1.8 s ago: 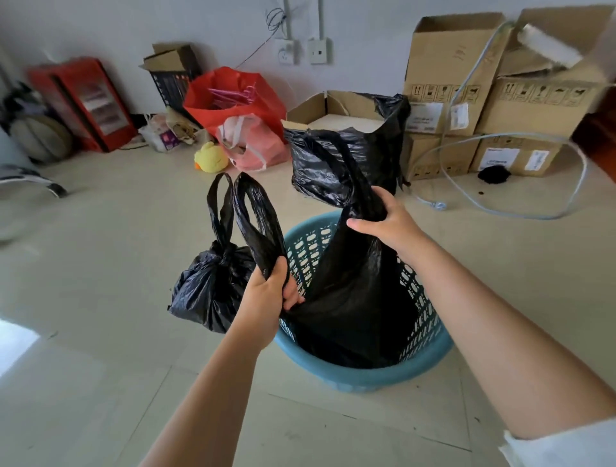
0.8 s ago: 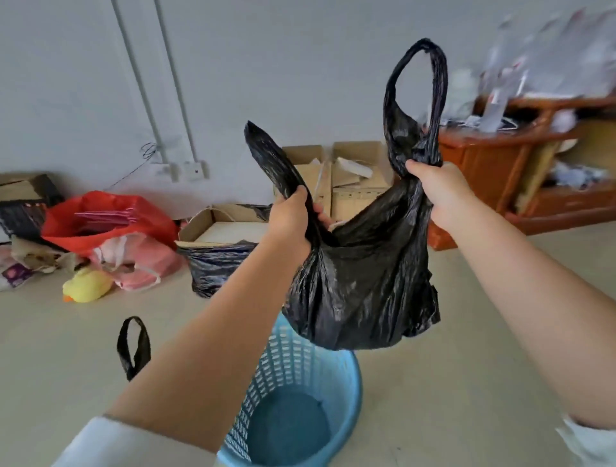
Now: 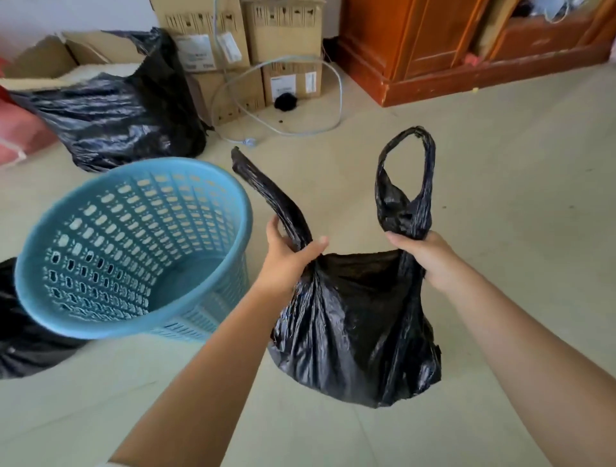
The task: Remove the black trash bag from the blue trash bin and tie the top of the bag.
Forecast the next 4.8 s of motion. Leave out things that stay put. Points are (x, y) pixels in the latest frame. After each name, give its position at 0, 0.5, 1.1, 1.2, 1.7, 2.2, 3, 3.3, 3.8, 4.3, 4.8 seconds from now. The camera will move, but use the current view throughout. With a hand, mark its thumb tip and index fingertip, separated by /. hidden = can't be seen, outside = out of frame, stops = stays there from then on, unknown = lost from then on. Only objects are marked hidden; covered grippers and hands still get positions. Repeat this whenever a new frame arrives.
black trash bag: (354, 327) (361, 323) (366, 349) (369, 354) (369, 353) (357, 347) (357, 346) (354, 338) (350, 334) (351, 333) (360, 343)
left hand: (324, 238)/(293, 220) (298, 224)/(303, 243) (343, 289)/(318, 273) (337, 290)/(321, 279) (278, 236)/(330, 264) (306, 264)/(304, 275) (319, 290)/(313, 290) (287, 266)/(301, 262) (285, 257)/(287, 257) (264, 253)/(276, 257) (291, 268)/(291, 269)
right hand: (381, 234)/(383, 229) (384, 210)/(391, 231) (330, 258)/(348, 290) (329, 273)/(354, 304) (330, 289)/(360, 312) (336, 238)/(342, 252) (343, 274)/(338, 274) (353, 272)/(340, 261) (344, 256)/(337, 257) (341, 264)/(329, 255) (343, 209)/(337, 232)

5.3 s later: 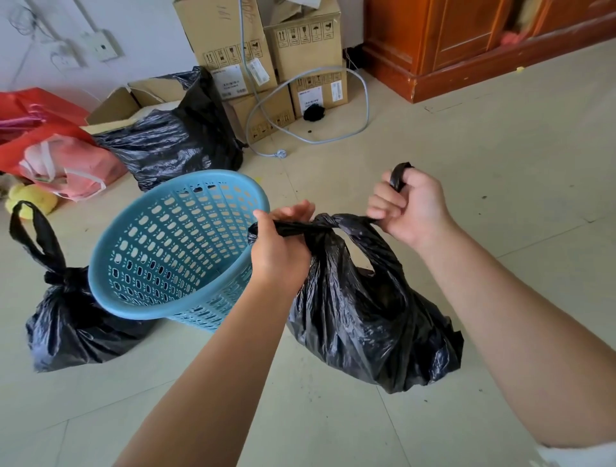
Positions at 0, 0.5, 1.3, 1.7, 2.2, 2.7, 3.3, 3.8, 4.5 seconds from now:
black trash bag: (371, 318) (376, 332) (380, 337) (391, 338) (363, 373) (355, 359) (361, 355) (366, 328) (358, 324)
left hand: (258, 205)/(289, 217) (291, 270)/(273, 302) (301, 290)/(297, 296) (328, 256)/(343, 271) (354, 291)/(334, 294) (330, 285)/(320, 301) (329, 273)/(322, 298) (321, 280)/(334, 279) (338, 313)/(326, 305)
right hand: (384, 180)/(394, 183) (434, 232)/(430, 240) (419, 275)/(409, 284) (426, 243)/(421, 258) (420, 216)/(417, 220) (418, 228)/(400, 220) (380, 265)/(387, 280) (355, 286)/(367, 301) (376, 293)/(336, 261)

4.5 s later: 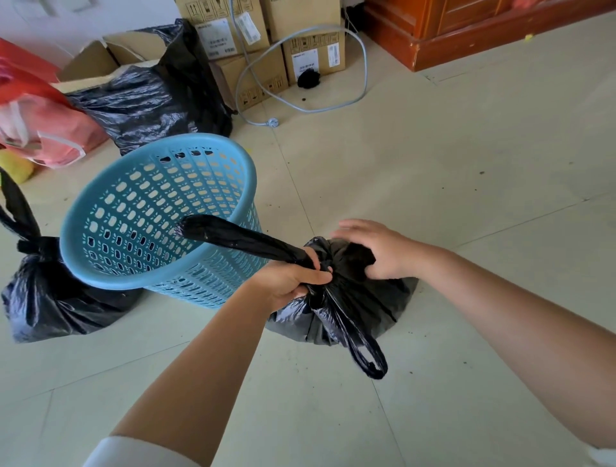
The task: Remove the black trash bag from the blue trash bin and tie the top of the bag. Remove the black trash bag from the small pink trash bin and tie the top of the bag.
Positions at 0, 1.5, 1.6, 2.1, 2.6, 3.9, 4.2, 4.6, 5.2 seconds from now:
black trash bag: (346, 297) (367, 334) (357, 342) (344, 357) (348, 360) (174, 459) outside outside outside
black trash bag: (60, 299) (60, 299) (60, 299) (60, 299) (60, 299) (60, 299) (60, 299) (60, 299) (20, 283)
left hand: (326, 286)/(313, 277) (318, 258)/(325, 256) (314, 261)/(314, 260) (319, 281)/(315, 280) (294, 252)/(294, 281) (13, 341)/outside outside outside outside
right hand: (366, 266)/(326, 233) (359, 291)/(365, 291) (348, 305)/(359, 303) (347, 283)/(315, 271) (348, 279)/(346, 283) (191, 364)/(202, 366) (5, 349)/(23, 351) outside outside

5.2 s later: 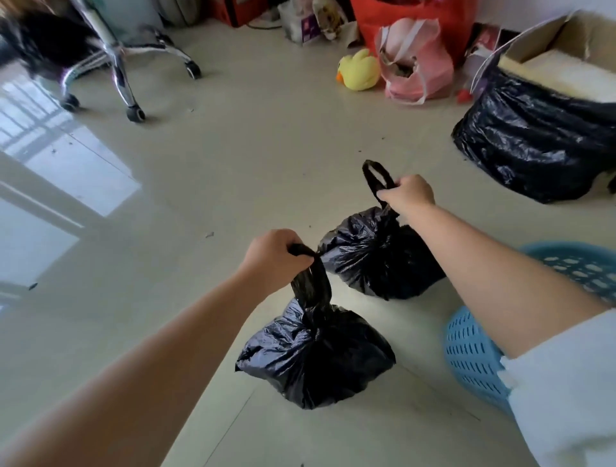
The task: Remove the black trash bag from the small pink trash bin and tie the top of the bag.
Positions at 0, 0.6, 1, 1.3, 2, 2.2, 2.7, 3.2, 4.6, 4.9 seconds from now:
black trash bag: (316, 354) (282, 291) outside hidden hidden hidden hidden hidden hidden hidden
black trash bag: (380, 252) outside hidden hidden hidden hidden hidden hidden hidden hidden

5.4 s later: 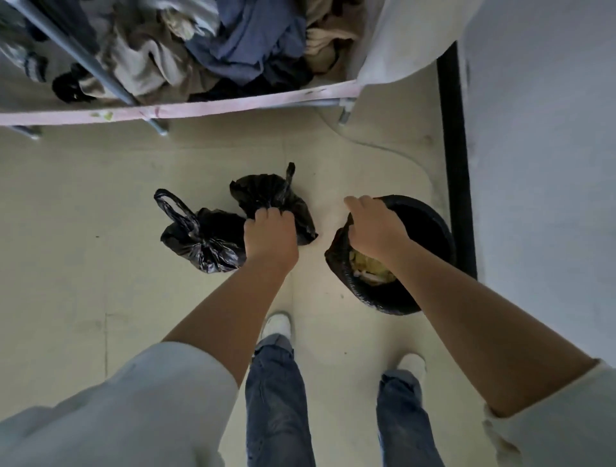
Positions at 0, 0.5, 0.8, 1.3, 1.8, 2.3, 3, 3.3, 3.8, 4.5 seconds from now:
black trash bag: (395, 255) (395, 255) (398, 260) (398, 265) (397, 261) (398, 257) (398, 246) (396, 246) (397, 248) (401, 245)
left hand: (283, 231)/(280, 213) (391, 323)/(382, 303) (389, 308)/(381, 292) (385, 314)/(374, 298) (378, 298)/(375, 293) (390, 299)/(384, 292) (360, 275)/(354, 268) (348, 275)/(342, 252) (356, 253)/(355, 260) (378, 251)/(346, 244)
right hand: (352, 223)/(347, 196) (446, 316)/(438, 294) (402, 317)/(398, 296) (401, 309)/(414, 315) (406, 295)/(417, 305) (412, 317)/(422, 304) (465, 261)/(475, 266) (472, 274)/(504, 281) (498, 247)/(499, 245) (469, 260)/(473, 253)

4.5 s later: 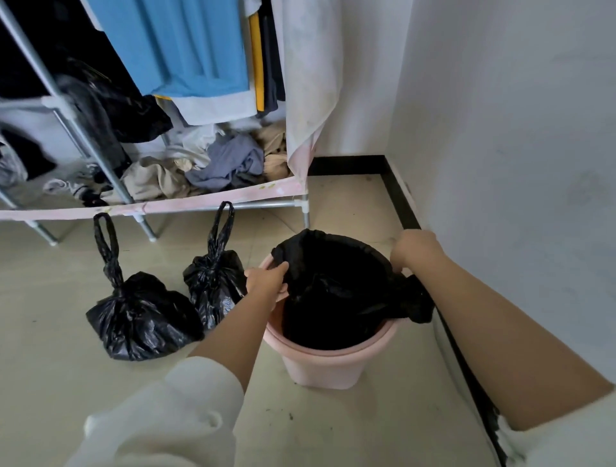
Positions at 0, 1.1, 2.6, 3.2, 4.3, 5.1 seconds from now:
black trash bag: (337, 291) (308, 280) outside outside outside outside
left hand: (286, 267)/(257, 273) (251, 170)/(263, 185) outside outside outside outside
right hand: (397, 265)/(403, 262) (413, 188)/(401, 181) outside outside outside outside

